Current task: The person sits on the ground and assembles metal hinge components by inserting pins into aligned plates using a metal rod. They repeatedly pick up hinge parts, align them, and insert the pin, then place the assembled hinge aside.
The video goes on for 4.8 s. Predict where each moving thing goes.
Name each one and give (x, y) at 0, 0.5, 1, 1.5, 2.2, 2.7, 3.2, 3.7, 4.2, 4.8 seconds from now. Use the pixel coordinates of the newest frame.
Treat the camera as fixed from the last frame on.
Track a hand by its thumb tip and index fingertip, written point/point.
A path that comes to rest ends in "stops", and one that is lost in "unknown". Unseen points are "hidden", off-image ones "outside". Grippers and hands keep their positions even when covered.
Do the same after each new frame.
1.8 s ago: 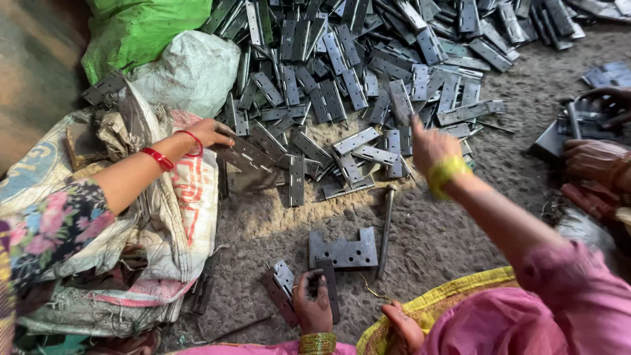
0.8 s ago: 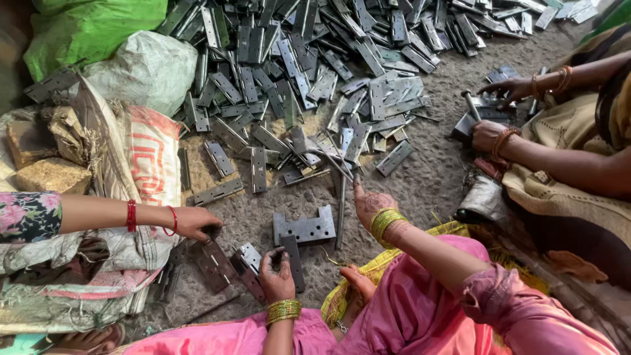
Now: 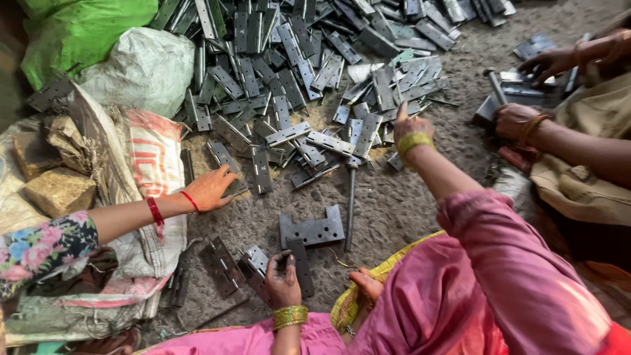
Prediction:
long bent wire tongs: (397, 87) (414, 147) (423, 76) (416, 97) hidden hidden (344, 77) (331, 104) hidden hidden
dark steel hinge: (300, 267) (298, 270) (301, 279) (293, 256) (283, 279) (288, 277) (290, 265) (288, 268) (288, 270) (284, 281)
left hand: (289, 255)/(288, 252) (288, 260)/(287, 257) (240, 221)/(251, 202) (280, 239)/(274, 234) (282, 268)/(277, 262) (281, 270)/(275, 266) (294, 259)/(284, 254) (288, 254)/(282, 252) (286, 267)/(279, 263) (300, 280)/(291, 275)
right hand: (402, 123)/(404, 98) (449, 186)/(444, 167) (427, 99)/(431, 91) (414, 135)/(420, 124) (429, 143)/(434, 134) (414, 154)/(414, 140) (371, 114)/(362, 92) (340, 137)/(340, 114) (362, 214)/(348, 194) (371, 194)/(377, 183)

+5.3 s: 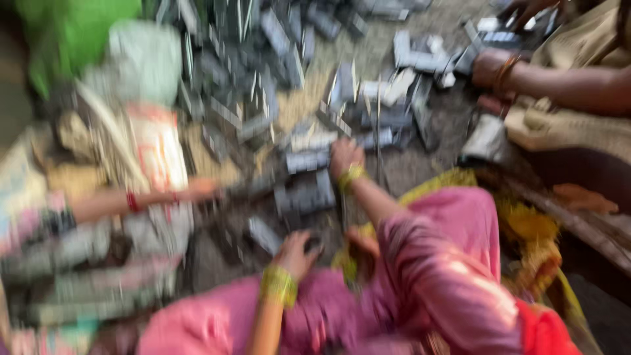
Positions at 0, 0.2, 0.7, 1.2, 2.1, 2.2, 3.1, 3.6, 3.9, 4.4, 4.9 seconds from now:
dark steel hinge: hidden hidden hidden hidden (284, 235) (280, 230) (279, 221) (276, 231) (275, 236) (272, 245) (275, 232)
shiny steel hinge: (263, 237) (263, 237) (263, 237) (263, 237) (263, 237) (263, 237) (263, 237) (256, 239) (251, 241) (244, 243) (253, 233)
left hand: (318, 255)/(310, 241) (285, 230)/(281, 225) (278, 216)/(276, 212) (268, 213)/(261, 206) (273, 217)/(276, 220) (270, 216)/(275, 219) (262, 217)/(270, 216) (252, 183)/(231, 173) (272, 177)/(258, 166) (256, 237)/(254, 236) (266, 227)/(260, 223)
right hand: (339, 166)/(338, 156) (309, 166)/(305, 148) (294, 183)/(290, 179) (295, 245)/(288, 230) (288, 237)/(286, 234) (288, 239)/(285, 239) (294, 167)/(295, 164) (283, 216)/(286, 198) (290, 239)/(292, 235) (290, 225)/(288, 225) (290, 234)/(291, 233)

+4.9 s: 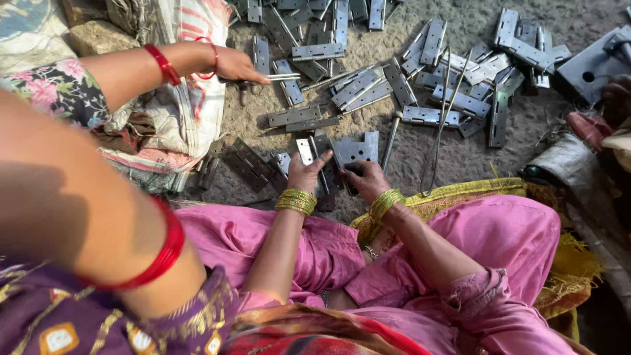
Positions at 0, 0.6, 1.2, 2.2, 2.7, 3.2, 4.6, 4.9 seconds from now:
dark steel hinge: (326, 163) (324, 156) (303, 151) (327, 163) (325, 165) (328, 157) (339, 157) (340, 153)
left hand: (320, 154)/(313, 147) (319, 154)/(304, 148) (299, 149)/(294, 143) (328, 157)/(313, 146) (330, 159)/(314, 150) (328, 158)/(319, 153) (329, 157)/(320, 153) (322, 148)/(310, 153)
right hand: (341, 171)/(341, 170) (339, 168)/(336, 165) (352, 164)/(350, 165) (340, 170)/(339, 167) (338, 174)/(342, 171) (338, 168)/(343, 162) (356, 153)/(355, 166) (360, 145)/(353, 150)

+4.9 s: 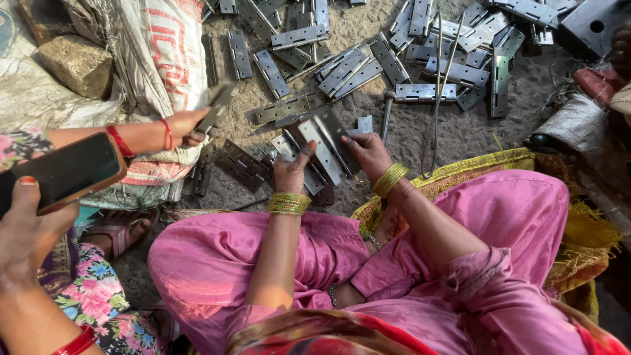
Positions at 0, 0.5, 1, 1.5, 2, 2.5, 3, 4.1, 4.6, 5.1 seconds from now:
thick metal rod with bolt head: (385, 121) (385, 121) (372, 141) (370, 140) (336, 166) (332, 178) (337, 178) (434, 137) stops
dark steel hinge: (328, 145) (362, 118) (337, 148) (337, 148) (314, 154) (304, 160) (306, 152) (318, 155) (318, 164) (319, 161)
shiny steel hinge: (299, 161) (301, 162) (277, 167) (299, 171) (290, 171) (278, 173) hidden (296, 176) hidden hidden
left hand: (308, 144)/(297, 149) (310, 154)/(303, 150) (271, 160)/(265, 162) (302, 164)/(297, 164) (311, 169)/(292, 161) (295, 174)/(277, 170) (306, 170)/(281, 164) (306, 166)/(300, 161) (304, 149)/(296, 151) (311, 154)/(315, 151)
right hand: (346, 137)/(340, 143) (375, 112)/(377, 121) (365, 144)/(373, 136) (379, 137)/(392, 137) (362, 154)/(362, 140) (355, 162)/(356, 157) (353, 177)/(350, 166) (344, 144)/(354, 135) (379, 112)/(379, 111) (438, 87)/(442, 76)

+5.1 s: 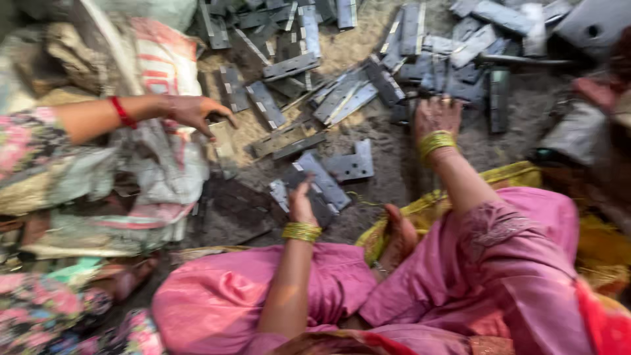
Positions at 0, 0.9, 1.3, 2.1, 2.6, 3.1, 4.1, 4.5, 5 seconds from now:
thick metal rod with bolt head: (423, 157) (423, 157) (366, 156) (388, 160) stops
dark steel hinge: (318, 185) (304, 192) (307, 189) (332, 185) (321, 188) (330, 166) (343, 156) (581, 134) hidden
shiny steel hinge: hidden (283, 189) (283, 194) (305, 190) (303, 184) (328, 167) (337, 156) (567, 134) hidden
left hand: (310, 179)/(314, 176) (303, 177)/(290, 177) (303, 179)/(295, 180) (321, 181)/(309, 178) (314, 179)/(310, 182) (346, 167)/(326, 153) (342, 153)/(324, 146) (302, 159)/(304, 153) (324, 184)/(324, 181)
right hand: (426, 112)/(428, 102) (403, 146)/(408, 142) (359, 157)/(359, 146) (341, 182)/(340, 181) (356, 173)/(354, 176) (404, 150)/(409, 144) (341, 171)/(339, 162) (557, 158)/(537, 152) outside

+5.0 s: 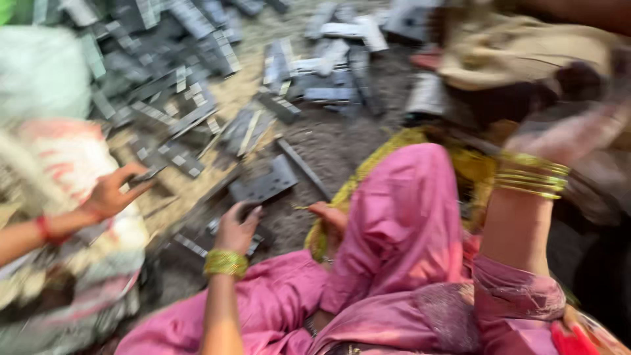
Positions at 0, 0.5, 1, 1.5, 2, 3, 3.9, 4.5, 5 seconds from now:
grey steel hinge: (279, 106) (279, 106) (268, 124) (247, 197) (261, 221) (242, 213) (218, 219) (226, 237) (240, 224)
left hand: (256, 210)/(257, 207) (241, 203)/(237, 200) (237, 200)/(239, 200) (227, 200)/(230, 200) (252, 202)/(256, 204) (217, 214)/(223, 210) (207, 212)/(194, 211) (218, 223)/(224, 226) (250, 214)/(243, 229)
right hand: (601, 56)/(590, 47) (285, 116)/(285, 106) (273, 140)/(277, 138) (265, 217)/(263, 201) (265, 220)/(267, 217) (246, 175)/(249, 170) (275, 200)/(266, 190) (268, 221)/(270, 209) (272, 226)/(267, 220)

